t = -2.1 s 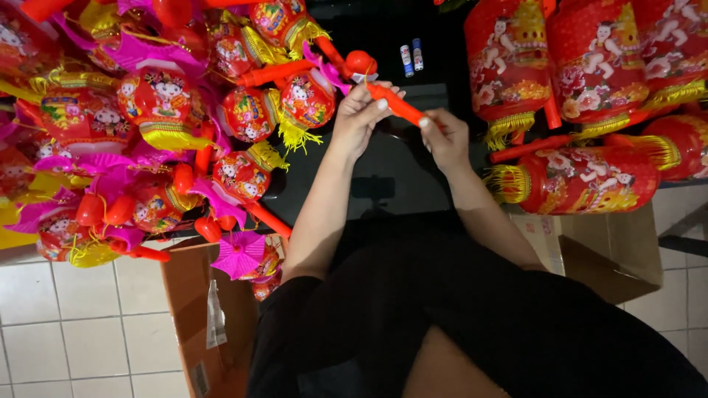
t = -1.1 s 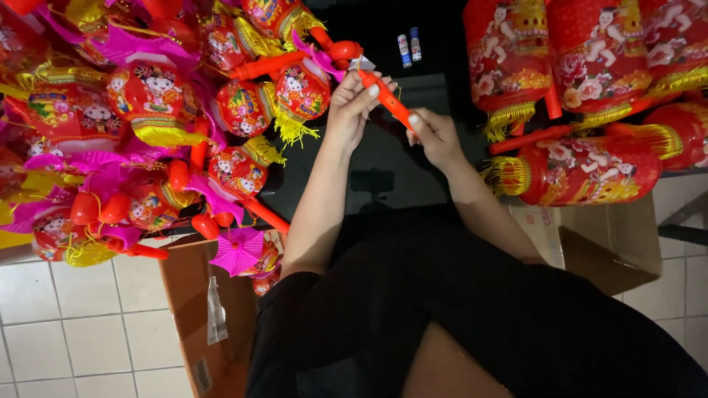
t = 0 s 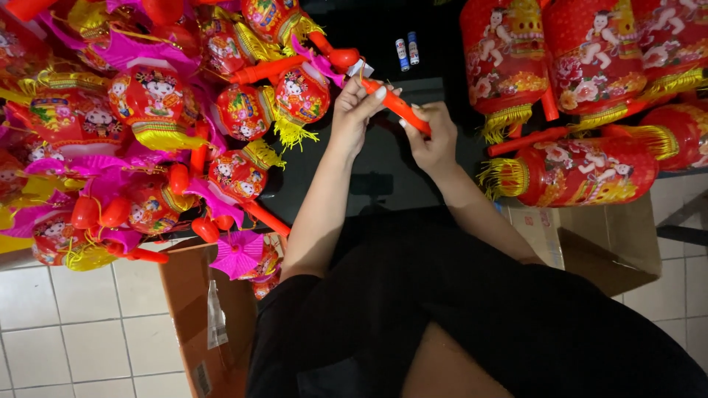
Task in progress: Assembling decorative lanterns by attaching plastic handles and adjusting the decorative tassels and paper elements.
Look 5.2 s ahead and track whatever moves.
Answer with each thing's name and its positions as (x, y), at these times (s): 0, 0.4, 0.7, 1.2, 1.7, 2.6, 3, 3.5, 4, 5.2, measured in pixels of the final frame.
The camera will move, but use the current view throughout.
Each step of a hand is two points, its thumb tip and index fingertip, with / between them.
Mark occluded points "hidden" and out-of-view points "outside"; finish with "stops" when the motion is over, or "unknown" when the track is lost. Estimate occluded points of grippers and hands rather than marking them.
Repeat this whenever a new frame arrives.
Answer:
red plastic handle tube: (407, 114) (410, 114) (409, 99) (372, 101) (378, 105) (384, 109) (377, 103) (377, 101) (382, 105) (383, 105)
blue and white battery: (402, 54) (402, 54) (402, 54) (402, 54) (404, 69) (407, 71) hidden hidden hidden hidden
blue and white battery: (413, 49) (413, 49) (413, 49) (413, 49) (413, 49) (413, 49) (413, 49) (408, 59) (415, 59) (414, 73)
left hand: (383, 93)/(378, 89) (378, 91)/(372, 83) (380, 88)/(384, 81) (371, 81)/(368, 79) (380, 88)/(374, 90) (391, 92)/(380, 94) (381, 88)/(370, 91) (381, 87)/(369, 91) (390, 92)/(376, 95) (389, 94)/(377, 95)
right hand: (406, 121)/(414, 112) (406, 121)/(412, 108) (408, 113)/(416, 99) (400, 63)/(407, 44) (408, 61)/(408, 50) (410, 71)/(407, 61) (409, 55)/(421, 27) (416, 68)/(412, 47) (416, 65)/(422, 37) (412, 76)/(407, 67)

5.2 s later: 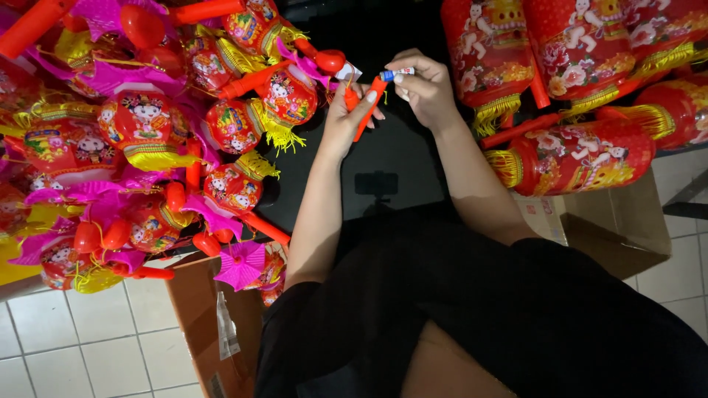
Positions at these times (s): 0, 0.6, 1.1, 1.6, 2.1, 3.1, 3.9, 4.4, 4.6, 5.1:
red plastic handle tube: (368, 108) (369, 109) (369, 109) (371, 104) (387, 108) (390, 103) (386, 106) (390, 107) (389, 107) (397, 122)
blue and white battery: (397, 74) (397, 70) (388, 76) (373, 67) (369, 88) hidden hidden hidden hidden hidden
left hand: (374, 96)/(361, 99) (375, 98)/(361, 99) (376, 98)/(360, 99) (364, 86)/(364, 77) (345, 74)/(355, 66) (369, 85)/(363, 72) (369, 89)/(364, 66) (377, 94)/(370, 78) (376, 93)/(370, 68) (382, 93)/(376, 75)
right hand: (395, 77)/(389, 68) (399, 67)/(397, 37) (386, 74)/(386, 74) (374, 90)/(369, 81) (381, 105)/(381, 88) (382, 103)/(379, 85) (376, 110)/(380, 99) (378, 107)/(381, 100) (378, 112)/(377, 98) (385, 104)/(375, 103)

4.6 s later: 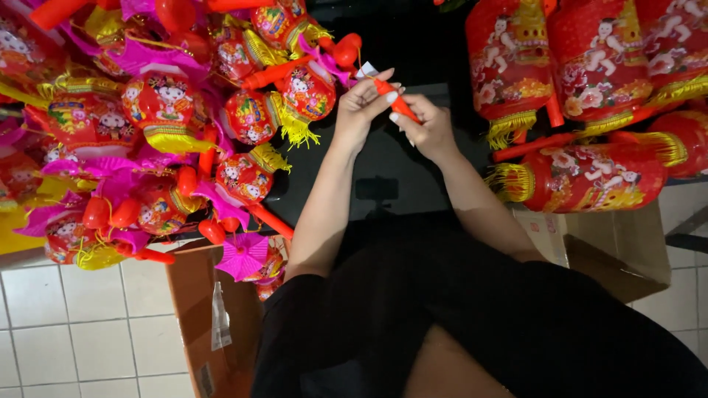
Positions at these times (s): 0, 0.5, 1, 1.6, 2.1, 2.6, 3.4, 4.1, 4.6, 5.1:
red plastic handle tube: (406, 112) (412, 127) (411, 121) (406, 110) stops
left hand: (395, 97)/(391, 71) (400, 97)/(396, 79) (394, 97)/(396, 81) (389, 92)/(380, 88) (393, 91)/(391, 69) (392, 94)/(387, 78) (393, 92)/(388, 77) (394, 96)/(388, 73) stops
right hand: (395, 116)/(395, 102) (402, 108)/(392, 106) (406, 107)/(394, 102) (397, 107)/(405, 95) (403, 106)/(406, 94) (393, 114)/(401, 99) (396, 111)/(401, 100) stops

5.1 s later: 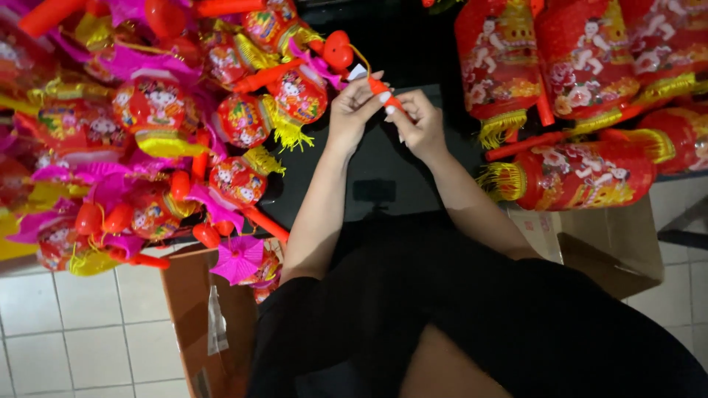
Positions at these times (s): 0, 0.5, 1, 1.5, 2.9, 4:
red plastic handle tube: (400, 113) (397, 113) (399, 115) (397, 115) (397, 112) (405, 127)

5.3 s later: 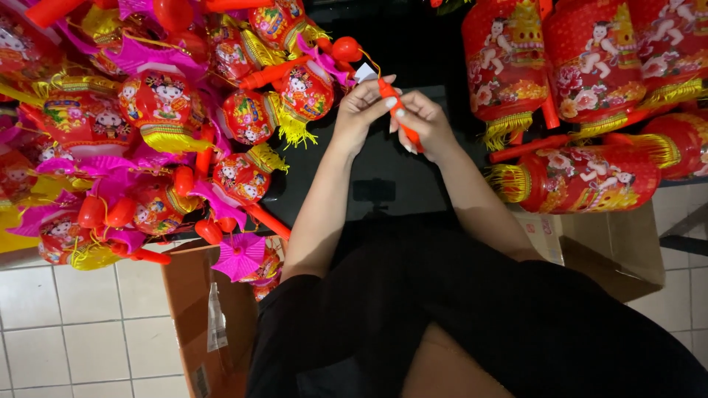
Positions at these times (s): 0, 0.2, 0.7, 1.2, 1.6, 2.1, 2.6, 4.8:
small red lantern with pink roof and heart charm: (305, 91) (308, 90) (312, 89) (322, 84) (324, 83) (325, 82) (326, 79) (333, 78)
left hand: (394, 100)/(392, 77) (394, 101)/(396, 75) (396, 101)/(393, 77) (396, 108)/(403, 80) (398, 102)/(402, 77) (398, 104)/(405, 79) (397, 102)/(405, 80) (400, 109)/(404, 93)
right hand: (398, 109)/(393, 106) (406, 104)/(394, 108) (398, 111)/(392, 106) (411, 105)/(397, 119) (411, 102)/(399, 124) (412, 106)/(400, 110) (408, 106)/(392, 102) (554, 282)/(532, 279)

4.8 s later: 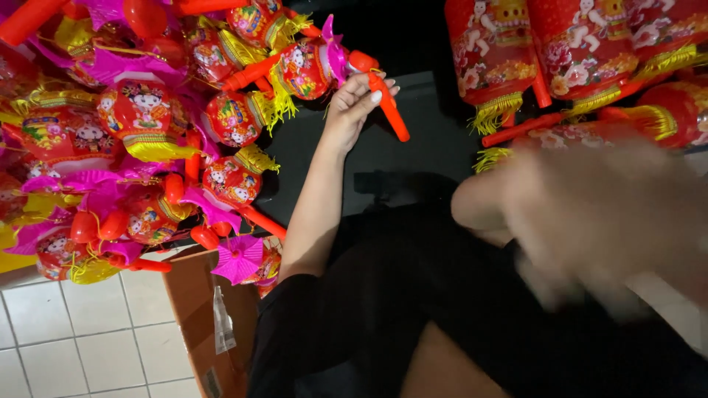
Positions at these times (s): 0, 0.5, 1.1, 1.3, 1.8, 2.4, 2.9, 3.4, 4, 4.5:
small red lantern with pink roof and heart charm: (306, 70) (313, 69) (384, 167) (389, 170) (344, 119) (348, 114) (351, 111) (357, 134) (374, 147) (370, 146)
red plastic handle tube: (394, 116) (400, 114) (428, 131) (434, 115) (410, 106) (408, 109) (404, 117) (447, 109) (392, 102) (412, 119)
left hand: (378, 96)/(381, 79) (383, 107)/(385, 78) (361, 182)/(385, 91) (365, 191)/(398, 143) (321, 98)/(350, 89) (319, 94)/(349, 86) (317, 92)/(351, 84) (321, 114)/(361, 109) (382, 172)/(361, 105) (356, 153)/(375, 173)
right hand: (544, 261)/(521, 260) (398, 113)/(389, 112) (438, 126)/(415, 121) (443, 98)/(427, 117) (412, 87)/(397, 89) (410, 89)/(393, 93) (408, 92)/(400, 94) (459, 78)/(425, 85) (418, 145)/(415, 125) (424, 174)/(417, 158)

